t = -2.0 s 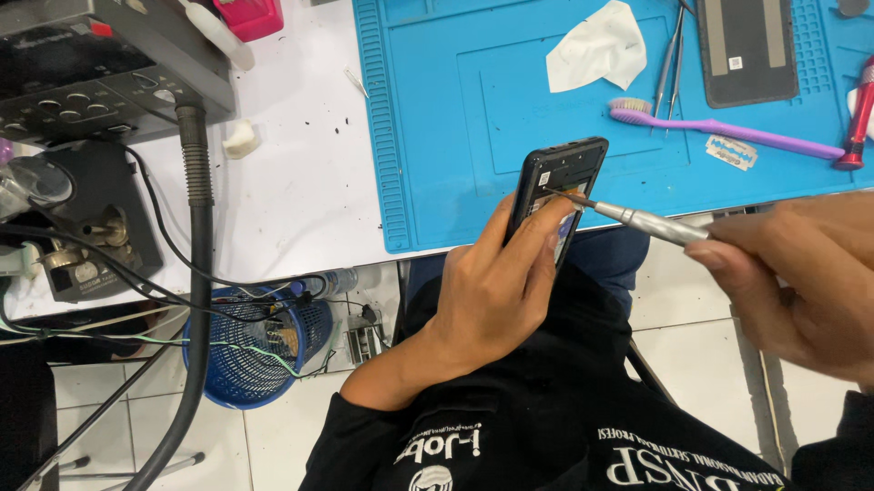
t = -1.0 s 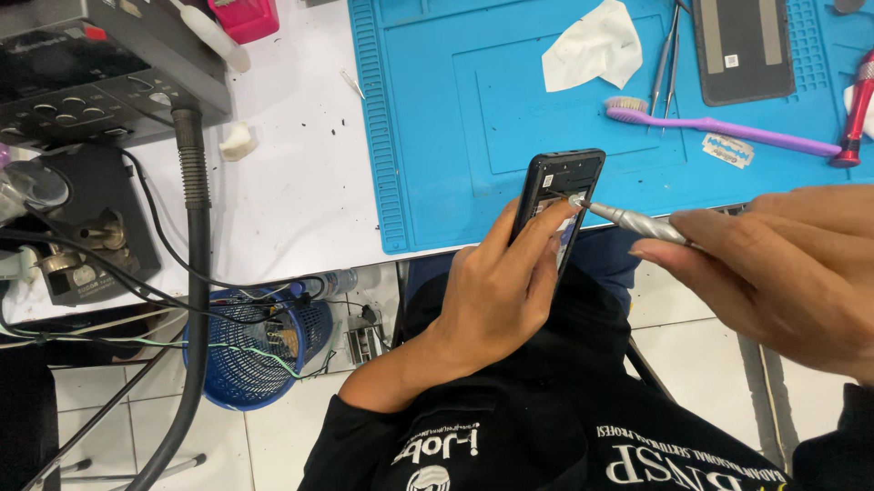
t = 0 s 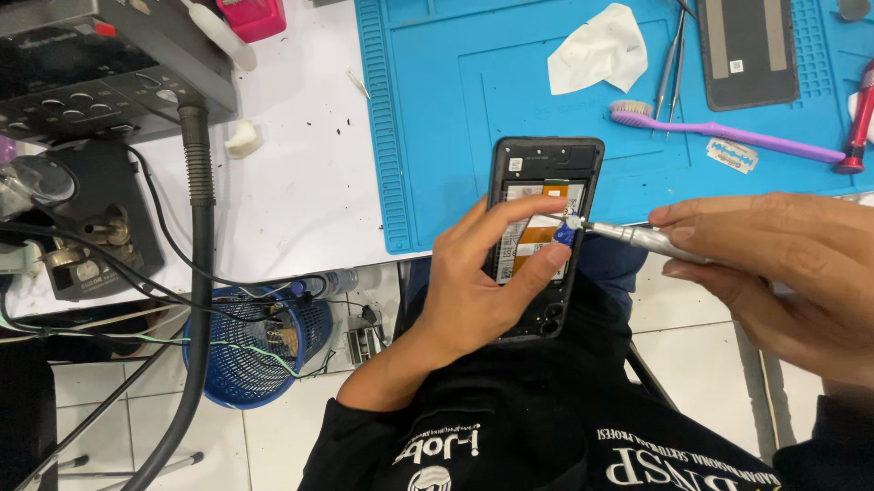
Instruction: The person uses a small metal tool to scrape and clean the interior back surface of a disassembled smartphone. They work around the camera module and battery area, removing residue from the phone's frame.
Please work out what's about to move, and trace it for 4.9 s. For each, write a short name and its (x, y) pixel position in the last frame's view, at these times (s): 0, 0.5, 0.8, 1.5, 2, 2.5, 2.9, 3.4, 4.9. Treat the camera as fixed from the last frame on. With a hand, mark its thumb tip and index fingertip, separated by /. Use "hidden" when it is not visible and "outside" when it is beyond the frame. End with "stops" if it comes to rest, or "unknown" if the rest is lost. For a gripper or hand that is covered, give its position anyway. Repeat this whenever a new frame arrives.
black smartphone with exposed battery: (537, 241) (546, 238) (541, 237) (521, 228) (526, 229) (524, 222) (527, 217) (531, 220) (525, 223)
silver precision screwdriver: (662, 241) (654, 254) (643, 257) (661, 253) (658, 251) (646, 247) (660, 226) (657, 221) (650, 209)
left hand: (561, 247)/(559, 206) (560, 246)/(562, 233) (549, 239)/(552, 236) (532, 230)/(529, 226) (538, 236)/(533, 232) (530, 231)/(535, 227) (540, 229)/(543, 228) (543, 231)/(546, 231) (550, 233)/(545, 243)
right hand: (671, 278)/(670, 233) (664, 284)/(654, 252) (652, 285)/(649, 262) (683, 287)/(682, 251) (684, 289)/(677, 235) (681, 265)/(665, 235) (721, 244)/(702, 247) (690, 246)/(685, 231) (649, 247)/(684, 220)

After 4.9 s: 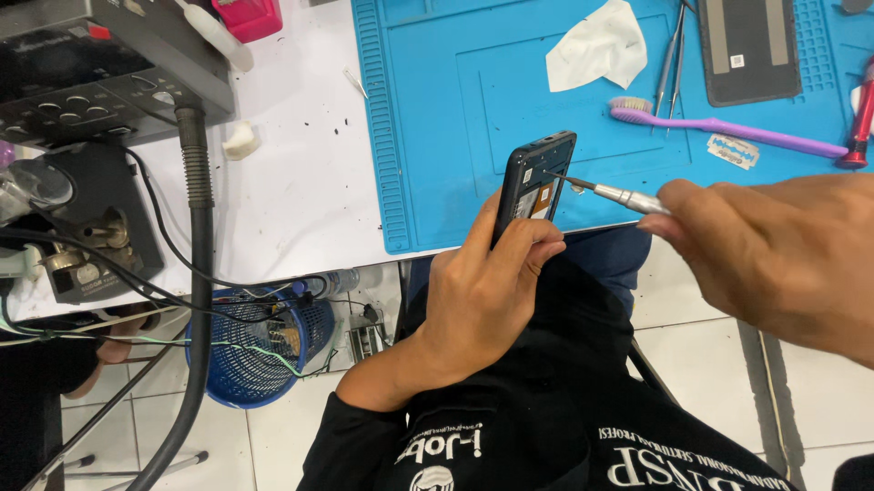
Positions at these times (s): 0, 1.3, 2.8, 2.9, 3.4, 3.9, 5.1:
black smartphone with exposed battery: (526, 221) (531, 226) (530, 235) (527, 235) (512, 226) (515, 228) (506, 253)
silver precision screwdriver: (653, 206) (641, 209) (633, 253) (633, 253) (679, 187) (678, 189) (633, 172)
left hand: (552, 231)/(547, 240) (556, 238)/(552, 244) (541, 241)/(541, 244) (553, 248)/(547, 229) (517, 220)/(532, 181) (517, 226)/(537, 190) (515, 233)/(529, 202)
right hand: (652, 244)/(688, 217) (647, 218)/(645, 197) (642, 281)/(636, 243) (638, 284)/(642, 241) (721, 220)/(698, 199) (702, 234)/(716, 181) (624, 213)/(602, 138)

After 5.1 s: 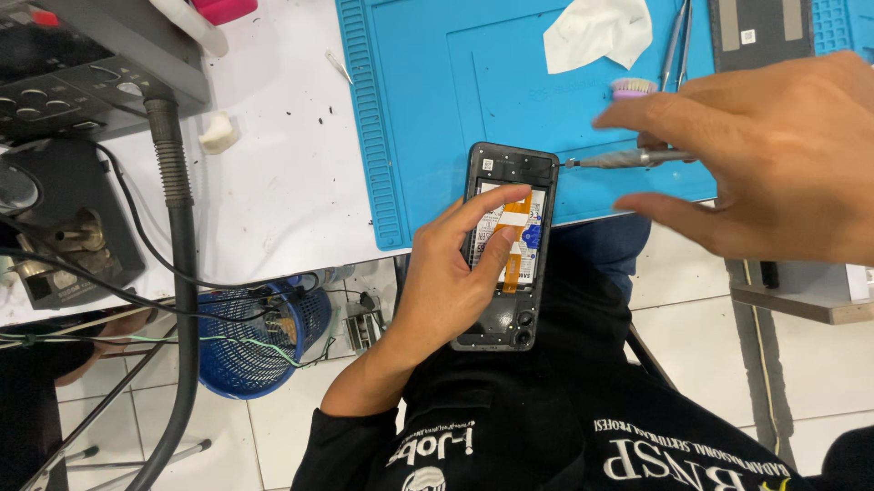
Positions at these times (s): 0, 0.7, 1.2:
right hand: (628, 201)/(606, 121) (627, 169)/(611, 111) (624, 162)/(640, 143)

